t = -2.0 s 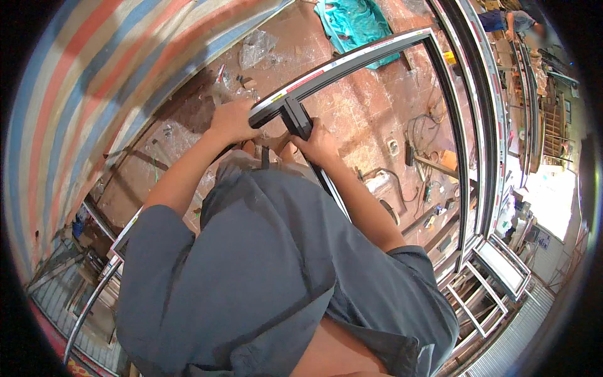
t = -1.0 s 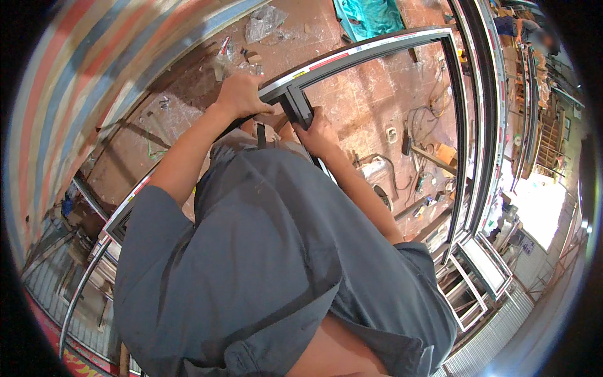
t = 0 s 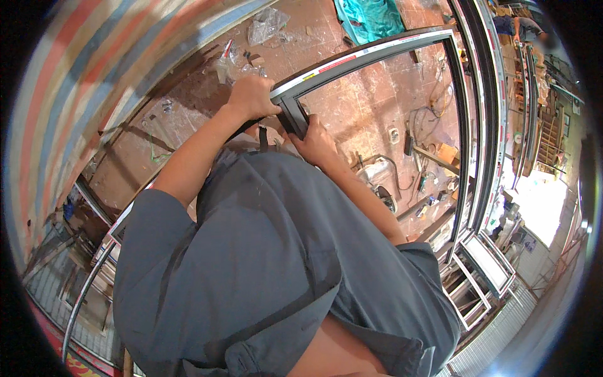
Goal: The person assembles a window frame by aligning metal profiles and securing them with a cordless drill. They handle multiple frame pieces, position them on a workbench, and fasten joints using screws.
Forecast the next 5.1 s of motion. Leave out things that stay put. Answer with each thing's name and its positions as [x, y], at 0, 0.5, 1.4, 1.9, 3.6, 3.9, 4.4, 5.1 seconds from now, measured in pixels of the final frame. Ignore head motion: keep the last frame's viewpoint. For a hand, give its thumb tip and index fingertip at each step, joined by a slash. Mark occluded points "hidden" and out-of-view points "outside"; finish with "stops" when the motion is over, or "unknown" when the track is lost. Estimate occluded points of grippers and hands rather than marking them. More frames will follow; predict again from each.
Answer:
dark grey aluminium mullion profile: [298, 123] [315, 179] [347, 198] [324, 173] [334, 208] [335, 201] [336, 199] [347, 222]
left hand: [278, 110]/[267, 94] [247, 3]/outside [331, 84]/[330, 64] [323, 82]/[329, 69] [266, 105]/[260, 93] [272, 93]/[258, 84] [272, 90]/[253, 84] [297, 89]/[286, 60]
right hand: [291, 136]/[317, 113] [289, 138]/[310, 120] [285, 138]/[305, 126] [307, 106]/[326, 98] [271, 127]/[297, 113] [281, 129]/[303, 119] [282, 125]/[303, 116] [295, 190]/[322, 184]

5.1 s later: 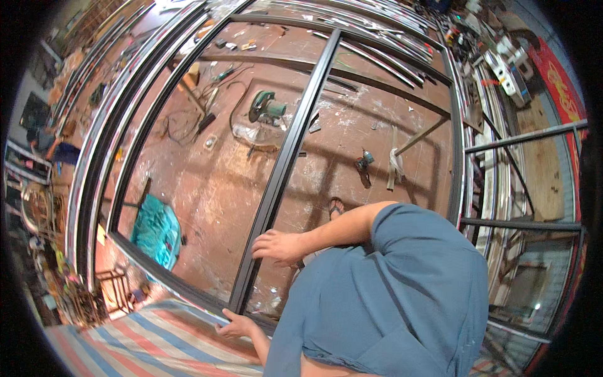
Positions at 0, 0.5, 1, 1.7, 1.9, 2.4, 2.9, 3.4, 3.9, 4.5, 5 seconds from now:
dark grey aluminium mullion profile: [287, 160] [297, 90] [297, 90] [315, 91] [318, 84] [322, 72] [325, 63] [328, 53] [333, 44] stops
left hand: [222, 308]/[216, 323] [286, 156]/[264, 145] [321, 77]/[303, 69] [337, 52]/[328, 53] [337, 48]/[327, 53] [333, 40]/[329, 50] [331, 39]/[328, 49] [334, 38]/[331, 46] [328, 40]/[322, 35] [327, 40]/[336, 33] [329, 30]/[325, 25]
right hand: [278, 265]/[255, 257] [348, 180]/[344, 170] [381, 124]/[379, 119] [350, 46]/[350, 40] [349, 48]/[349, 43] [350, 47]/[349, 43] [351, 47]/[349, 42] [351, 47]/[350, 42] [351, 47]/[349, 43] [348, 46]/[349, 43] [343, 38]/[345, 37]

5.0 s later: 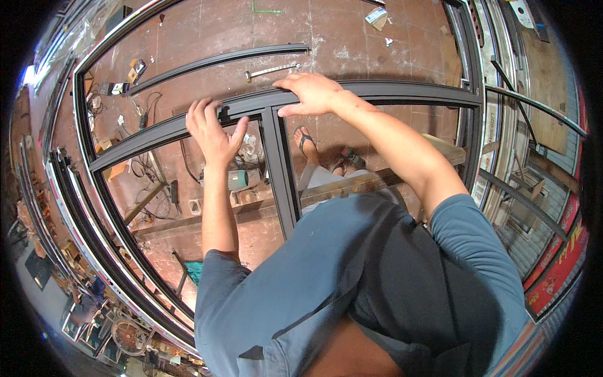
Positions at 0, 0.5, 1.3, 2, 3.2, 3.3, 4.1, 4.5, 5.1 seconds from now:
dark grey aluminium mullion profile: [285, 193] [285, 193] [285, 193] [286, 206] [291, 198] [285, 203] [290, 247] stops
left hand: [244, 116]/[227, 104] [265, 117]/[252, 89] [268, 116]/[253, 91] [293, 144]/[270, 143] [276, 136]/[269, 135] [267, 134]/[250, 132] [296, 251]/[272, 255] [337, 259]/[324, 269] [351, 241]/[336, 235]
right hand: [282, 114]/[279, 84] [276, 111]/[277, 86] [277, 112]/[282, 86] [228, 33]/[236, 36] [361, 192]/[362, 184] [371, 211]/[372, 206] [394, 234]/[396, 229] [394, 230]/[397, 224] [352, 171]/[357, 155]

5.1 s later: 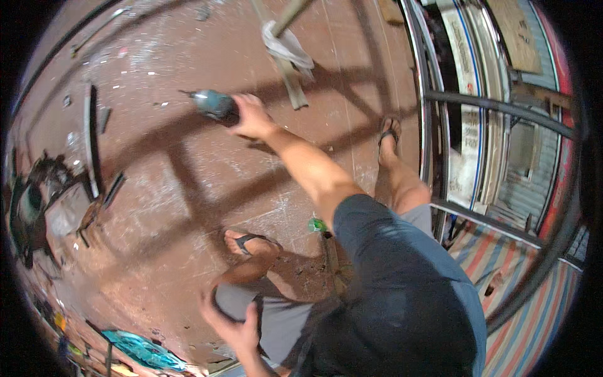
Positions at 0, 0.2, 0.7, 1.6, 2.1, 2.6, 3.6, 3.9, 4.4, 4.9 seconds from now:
teal cordless drill: [215, 105] [200, 98] [381, 129] [480, 116] outside hidden hidden hidden hidden hidden
left hand: [249, 303]/[205, 292] [259, 287]/[226, 277] [303, 209]/[280, 200] [480, 75]/[465, 69] unknown
right hand: [230, 133]/[235, 96] [197, 121]/[196, 98] [377, 142]/[367, 130] [471, 126]/[468, 121] [492, 2]/outside unknown

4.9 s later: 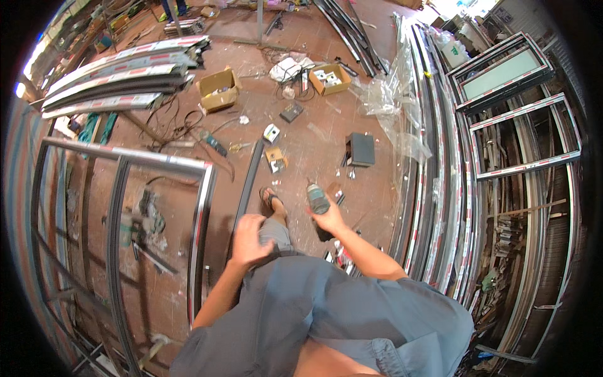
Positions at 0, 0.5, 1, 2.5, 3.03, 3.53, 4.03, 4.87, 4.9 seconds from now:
teal cordless drill: [318, 201] [281, 119] [297, 119] [305, 146] [309, 160] [312, 152] [313, 154] [313, 150] [313, 148]
small white and dark screw box: [320, 76] [320, 76] [320, 76] [299, 125] [287, 135] [291, 136] stops
left hand: [270, 242]/[262, 218] [293, 130]/[286, 127] [302, 118]/[299, 119] [310, 139]/[304, 145] [312, 154]/[308, 157] [316, 147]/[311, 149] [318, 149]/[313, 151] stops
right hand: [306, 210]/[314, 198] [285, 123]/[285, 104] [328, 87]/[327, 80] [308, 125]/[299, 118] [293, 138]/[285, 130] [291, 134]/[292, 133] [291, 136]/[291, 137] [294, 131]/[295, 131] [295, 130]/[296, 131]

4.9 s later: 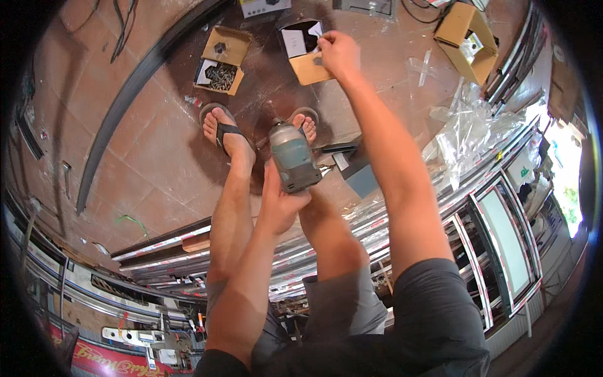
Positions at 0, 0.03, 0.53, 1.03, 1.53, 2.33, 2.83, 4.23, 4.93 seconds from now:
teal cordless drill: [294, 158] [299, 160] [292, 316] outside outside outside hidden hidden hidden
small dark screws: [317, 46] [318, 49] [290, 216] hidden hidden hidden hidden hidden hidden
left hand: [308, 192]/[293, 157] [307, 196]/[295, 155] [282, 310]/[313, 277] outside outside outside unknown
right hand: [320, 39]/[322, 39] [322, 42]/[323, 43] [367, 254]/[350, 244] unknown

